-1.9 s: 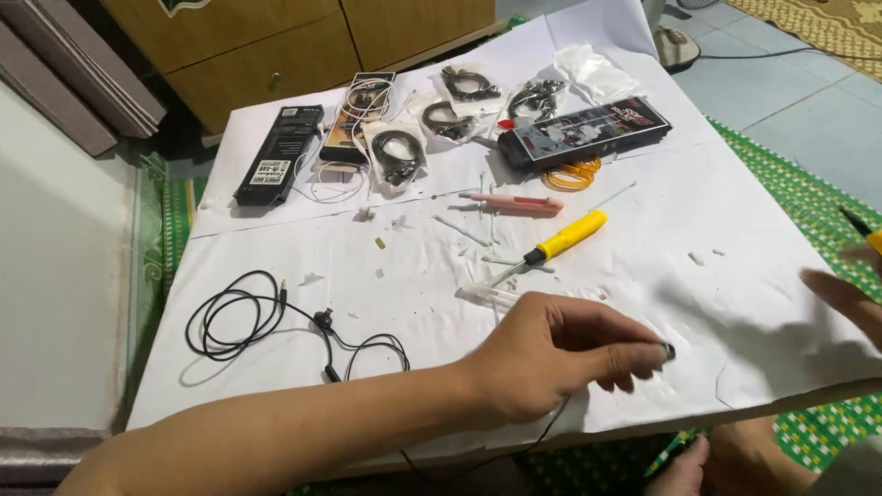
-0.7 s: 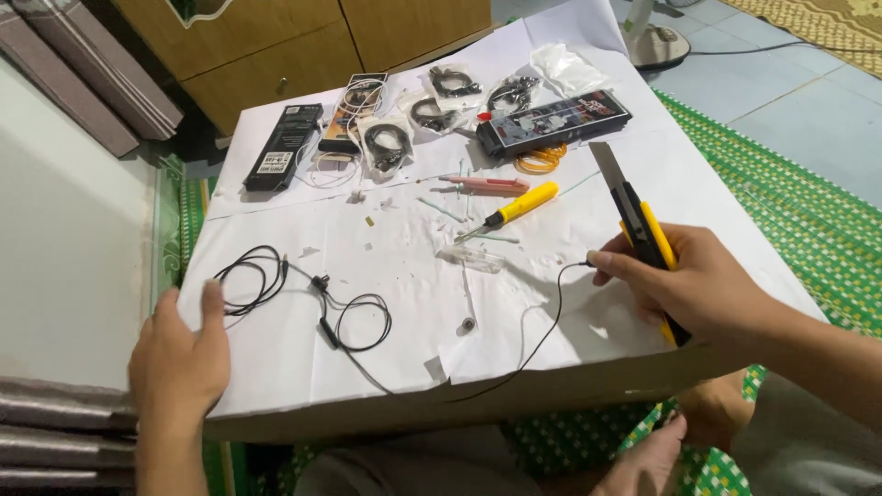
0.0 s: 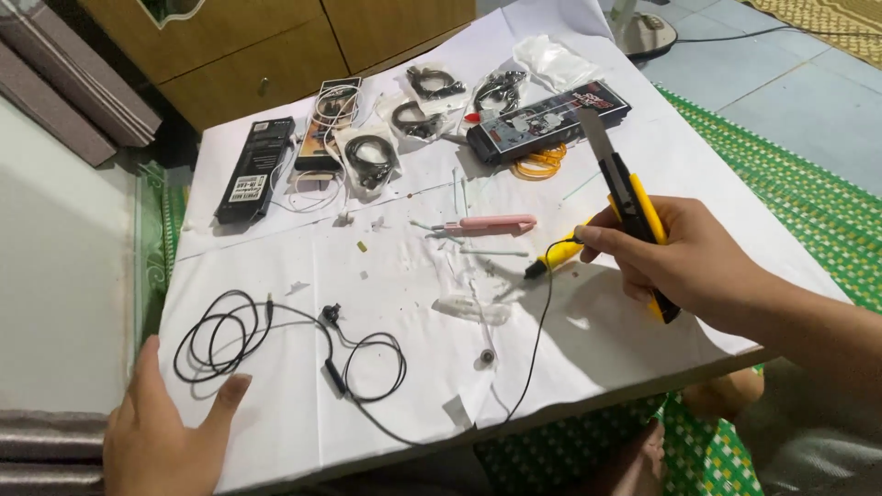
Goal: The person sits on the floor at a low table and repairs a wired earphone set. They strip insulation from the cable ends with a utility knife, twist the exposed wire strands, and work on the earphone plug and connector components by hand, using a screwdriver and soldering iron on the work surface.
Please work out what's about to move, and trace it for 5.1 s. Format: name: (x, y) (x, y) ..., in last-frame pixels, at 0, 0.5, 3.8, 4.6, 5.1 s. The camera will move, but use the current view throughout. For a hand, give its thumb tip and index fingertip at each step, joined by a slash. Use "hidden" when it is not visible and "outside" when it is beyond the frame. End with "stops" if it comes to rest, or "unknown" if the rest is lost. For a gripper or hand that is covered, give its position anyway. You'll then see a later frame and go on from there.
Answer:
yellow and black utility knife: (630, 207) (653, 219) hidden hidden (673, 246)
black wired earphones: (576, 240) (594, 244) (575, 230) (572, 227) (567, 206)
low table covered in white paper: (441, 248) (444, 218) stops
left hand: (242, 376)/(149, 349) (528, 266)/(527, 240) (562, 241)/(572, 228) (560, 237)/(570, 222) (558, 223)/(569, 199)
right hand: (589, 237)/(586, 252) (610, 245)/(603, 251) unknown

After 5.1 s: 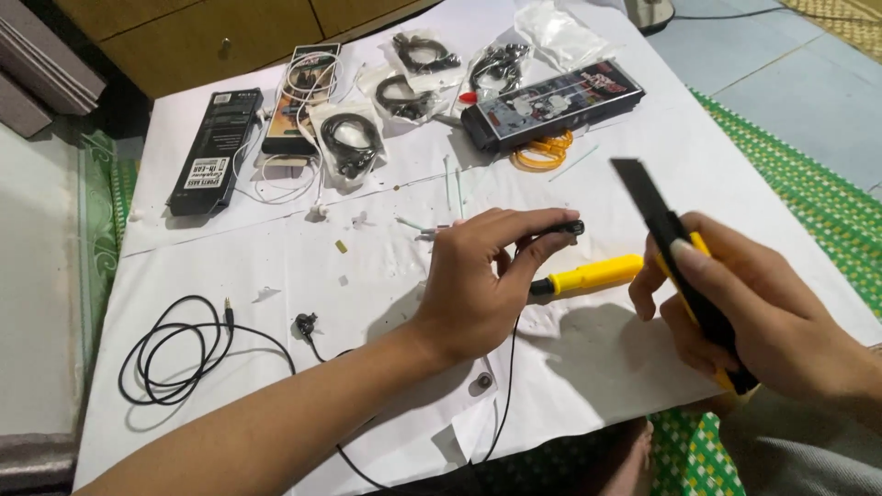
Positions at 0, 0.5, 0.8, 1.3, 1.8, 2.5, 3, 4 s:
yellow and black utility knife: (685, 269) (670, 276) (675, 276) (665, 255) (679, 247) (676, 281) (671, 280) (656, 273)
black wired earphones: (573, 227) (586, 222) (586, 242) (611, 255) (608, 264) (560, 231) (566, 233) (565, 227)
left hand: (563, 245)/(577, 219) (573, 241)/(588, 216) (569, 255)/(586, 236) (593, 272)/(618, 256) (602, 263)/(619, 256) (546, 226)/(562, 226) (557, 227)/(568, 228) (558, 227)/(568, 220)
right hand: (685, 246)/(643, 266) (666, 246)/(627, 278) (674, 275)/(628, 290) (629, 256)/(605, 265) (626, 277)/(619, 254) (666, 291)/(651, 290) (659, 290)/(648, 283) (648, 285)/(652, 289)

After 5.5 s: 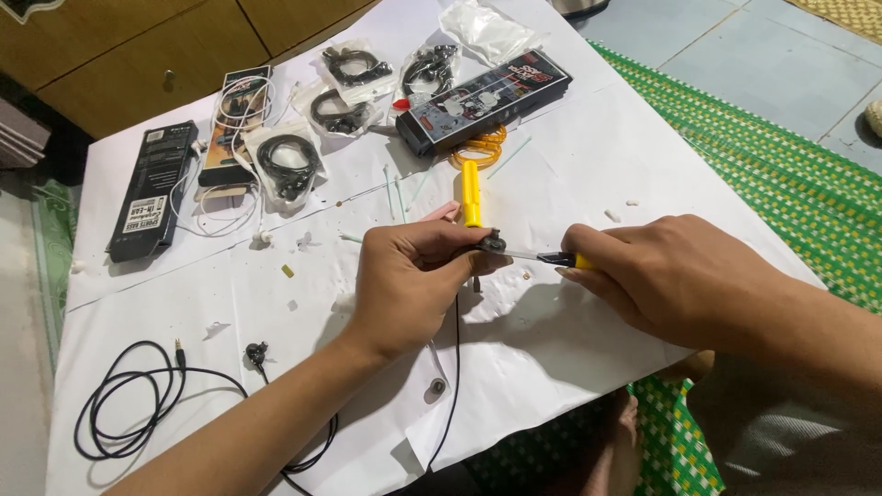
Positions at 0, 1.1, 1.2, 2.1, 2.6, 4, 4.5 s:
yellow and black utility knife: (576, 260) (593, 253) (594, 250) (622, 251) (617, 272) (630, 250) (596, 244)
black wired earphones: (492, 242) (494, 242) (494, 242) (516, 260) (518, 251) (553, 255) (555, 254)
yellow-handled screwdriver: (471, 201) (463, 185) (450, 181) (464, 210) stops
pink soldering iron: (440, 214) (408, 182) (406, 179) (378, 199) stops
left hand: (483, 258)/(493, 236) (504, 257)/(463, 225) (471, 219)/(439, 216) (500, 267)/(522, 249) (560, 346)/(524, 288) (519, 257)/(529, 255) (558, 321)/(556, 284)
right hand: (576, 273)/(587, 266) (590, 266)/(610, 277) (591, 263)/(606, 271) (630, 266)/(638, 272) (634, 285)/(675, 316) (578, 288)/(593, 270) (561, 269)/(597, 273)

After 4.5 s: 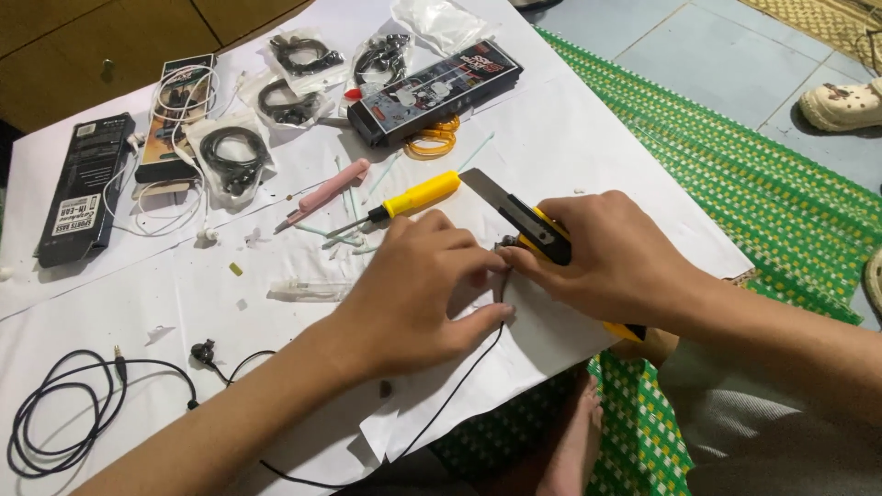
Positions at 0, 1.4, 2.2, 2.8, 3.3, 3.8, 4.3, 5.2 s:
yellow and black utility knife: (543, 237) (558, 214) (538, 234) (546, 230) (566, 230) (562, 232) (565, 233) (572, 236)
black wired earphones: (504, 248) (519, 217) (496, 251) (496, 252) (495, 246) (491, 239) (479, 261) (485, 273)
left hand: (506, 313)/(503, 277) (436, 269)/(414, 285) (481, 261)/(489, 244) (483, 264)/(473, 262) (473, 257)/(474, 251) (473, 249)/(468, 237) (468, 244)/(463, 241) (483, 271)/(469, 266)
right hand: (510, 262)/(544, 265) (523, 241)/(540, 248) (528, 271)/(518, 260) (511, 252)/(526, 254) (540, 262)/(530, 191) (537, 274)/(523, 203) (534, 270)/(530, 243) (537, 257)/(553, 264)

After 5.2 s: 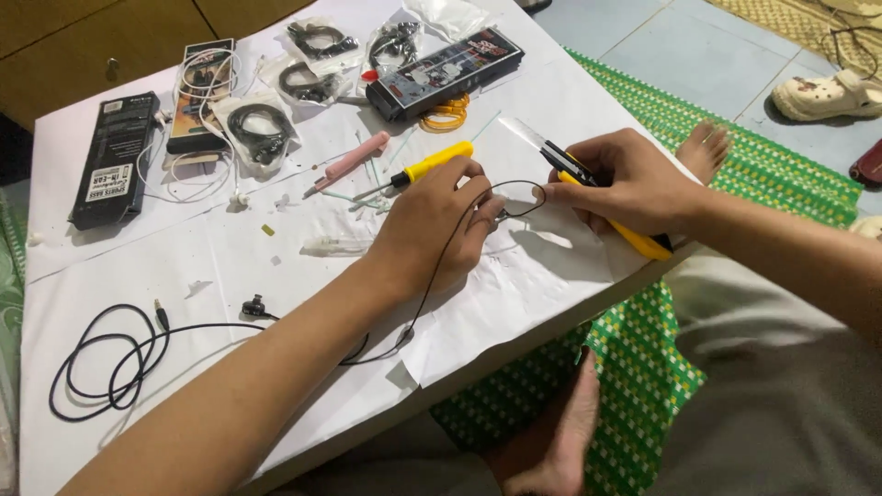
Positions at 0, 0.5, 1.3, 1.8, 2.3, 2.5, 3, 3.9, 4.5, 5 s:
yellow and black utility knife: (579, 176) (590, 195) (571, 247) (575, 285) (595, 292) (610, 295) (641, 320) (559, 173) (547, 249) (522, 243)
black wired earphones: (502, 214) (495, 190) (494, 184) (474, 229) (479, 202) (477, 186) (470, 184) (475, 191) stops
left hand: (503, 203)/(489, 205) (490, 192)/(495, 179) (490, 173)/(488, 174) (485, 214)/(490, 164) (480, 202)/(481, 187) (473, 194)/(478, 171) (467, 190)/(472, 167) (465, 202)/(468, 149) (461, 202)/(468, 168) (462, 203)/(469, 186)
right hand: (548, 196)/(561, 205) (584, 231)/(552, 186) (553, 285)/(549, 268) (571, 310)/(537, 273) (593, 331)/(559, 281) (609, 324)/(555, 278) (645, 358)/(571, 305) (566, 178)/(537, 155) (562, 286)/(543, 222) (538, 280)/(522, 219)

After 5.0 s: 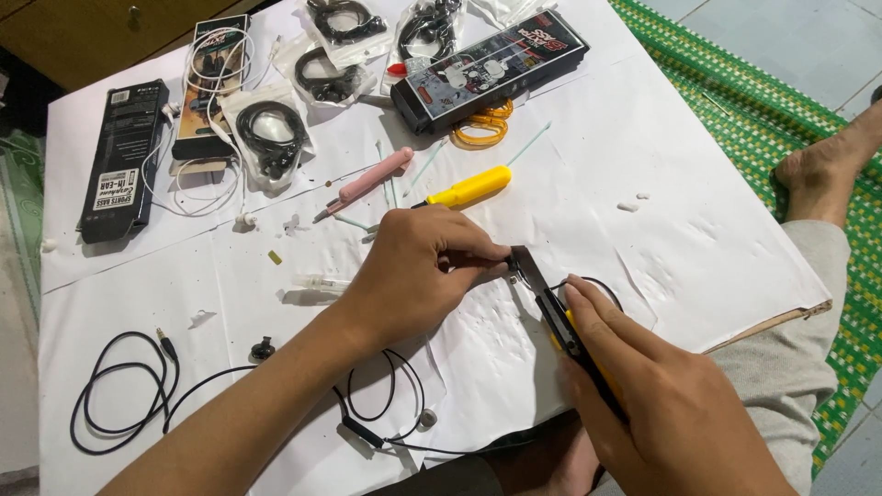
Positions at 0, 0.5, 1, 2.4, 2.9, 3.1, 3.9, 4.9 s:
yellow and black utility knife: (565, 331) (541, 325) (551, 331) (544, 324) (541, 321) (541, 321) (537, 325) (565, 329)
left hand: (496, 271)/(508, 254) (495, 277)/(505, 270) (502, 280)/(508, 268) (499, 273)/(506, 264) (497, 275)/(504, 265) (498, 272)/(505, 262) (488, 269)/(495, 261) (494, 272)/(497, 271)
right hand: (577, 383)/(570, 298) (549, 379)/(555, 298) (564, 391)/(576, 306) (558, 377)/(570, 297) (558, 375)/(569, 297) (559, 375)/(569, 296) (542, 395)/(541, 304) (581, 380)/(580, 312)

